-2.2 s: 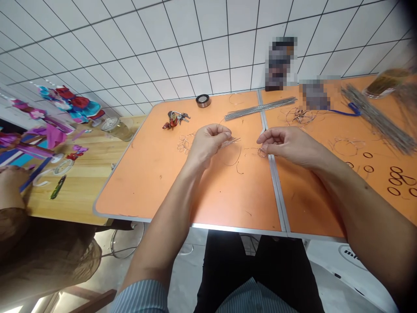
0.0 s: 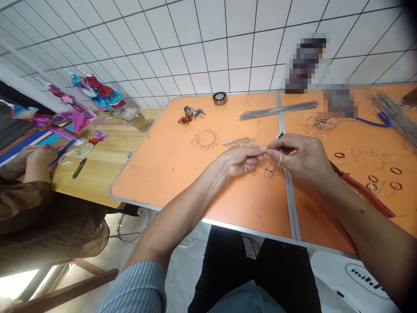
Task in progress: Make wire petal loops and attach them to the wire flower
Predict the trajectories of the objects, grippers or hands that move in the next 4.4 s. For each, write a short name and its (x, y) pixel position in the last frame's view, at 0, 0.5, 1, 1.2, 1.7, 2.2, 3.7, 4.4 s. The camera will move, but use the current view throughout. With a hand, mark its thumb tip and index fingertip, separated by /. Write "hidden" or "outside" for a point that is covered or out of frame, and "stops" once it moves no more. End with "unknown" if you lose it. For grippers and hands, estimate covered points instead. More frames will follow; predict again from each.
thin wire strand: (268, 150) (271, 151) (285, 143) (270, 136) (263, 137) (276, 135) (269, 144) (267, 146)
left hand: (266, 148)/(262, 152) (268, 148)/(262, 153) (270, 129)/(267, 145) (255, 118)/(259, 136) (244, 118)/(249, 123) (276, 131)/(273, 137) (277, 139)/(268, 148) (274, 140)/(266, 148)
right hand: (266, 150)/(267, 154) (263, 151)/(270, 154) (273, 140)/(282, 142) (283, 134)/(289, 135) (276, 138)/(282, 140) (279, 134)/(285, 135) (273, 144)/(273, 150) (273, 146)/(271, 151)

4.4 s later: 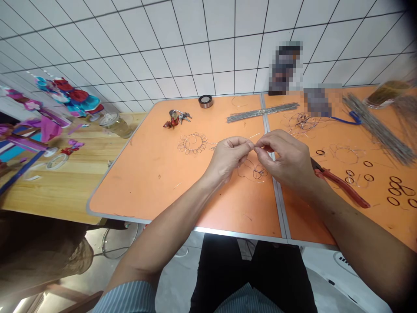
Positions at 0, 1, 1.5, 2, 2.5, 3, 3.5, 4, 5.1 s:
thin wire strand: (253, 148) (254, 146) (255, 145) (256, 145) (256, 144) (257, 144) (260, 140) stops
left hand: (259, 142)/(252, 150) (258, 139)/(251, 150) (255, 138)/(253, 152) (255, 138)/(255, 151) (254, 138)/(254, 152) (256, 138)/(257, 151) (257, 135)/(259, 143) (268, 136)/(267, 147) (269, 135)/(269, 149)
right hand: (259, 147)/(258, 152) (259, 145)/(256, 151) (261, 144)/(259, 150) (259, 146)/(261, 150) (260, 145)/(260, 150) (263, 145)/(263, 150) (264, 137)/(267, 139) stops

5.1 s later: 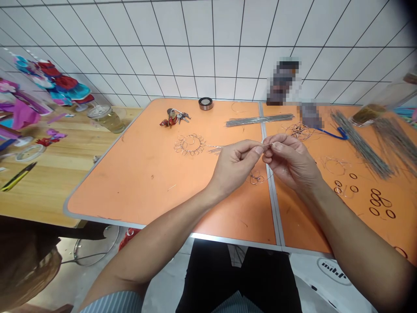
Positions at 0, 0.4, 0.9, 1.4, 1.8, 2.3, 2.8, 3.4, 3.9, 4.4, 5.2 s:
thin wire strand: (263, 148) (263, 147) (263, 147) (263, 147) (263, 147) (260, 149) (255, 150) (255, 155) (248, 154) stops
tangled wire flower: (298, 131) (298, 131) (298, 131) (298, 131) (298, 131) (298, 131) (298, 131) (298, 131) (298, 131) (294, 133) (296, 123)
left hand: (271, 143)/(270, 156) (272, 143)/(269, 157) (269, 145)/(267, 157) (267, 146)/(266, 156) (262, 146)/(265, 156) (263, 149)/(260, 157) (257, 147)/(252, 153) (260, 152)/(257, 151) (250, 148)/(245, 152) (252, 152)/(246, 154) (253, 153)/(247, 154)
right hand: (268, 145)/(270, 146) (269, 145)/(269, 145) (269, 145)/(268, 145) (266, 144)/(268, 144) (266, 144)/(267, 145) (261, 146)/(263, 148) (259, 146)/(259, 149) (256, 151)/(255, 157) (272, 145)/(270, 147) (308, 137)/(309, 140) (318, 125)/(318, 126)

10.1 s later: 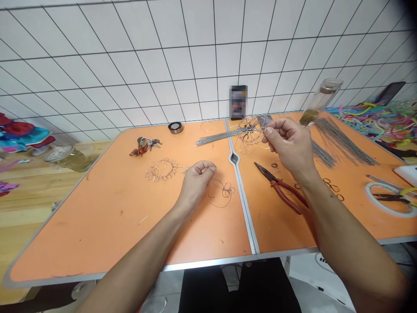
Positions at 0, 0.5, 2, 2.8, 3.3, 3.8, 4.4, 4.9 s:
thin wire strand: (216, 170) (216, 169) (216, 170) (216, 169) (220, 170) (222, 172) (224, 170) (223, 164)
tangled wire flower: (250, 134) (250, 134) (251, 131) (259, 144) (252, 146) stops
left hand: (218, 168)/(214, 171) (218, 169)/(214, 171) (219, 169)/(214, 172) (218, 166)/(214, 168) (222, 167)/(218, 172) (224, 168)/(218, 174) (225, 165)/(222, 172) (218, 158)/(222, 166)
right hand: (262, 129)/(266, 133) (264, 128)/(266, 131) (262, 128)/(266, 132) (270, 144)/(268, 143) (228, 166)/(225, 169) (226, 168)/(223, 172) (229, 166)/(228, 170) (223, 161)/(229, 161)

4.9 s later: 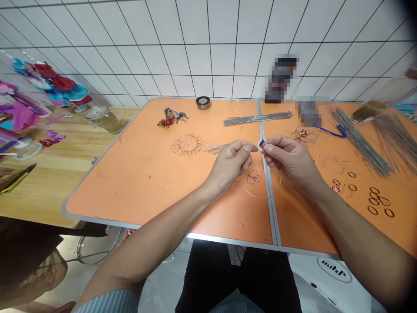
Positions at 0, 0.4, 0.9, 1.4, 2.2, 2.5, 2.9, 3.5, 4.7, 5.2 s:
left hand: (256, 142)/(257, 152) (259, 147)/(261, 152) (262, 149)/(264, 156) (263, 150)/(264, 160) (262, 152)/(263, 161) (261, 152)/(261, 162) (261, 151)/(261, 160) (263, 151)/(260, 162) stops

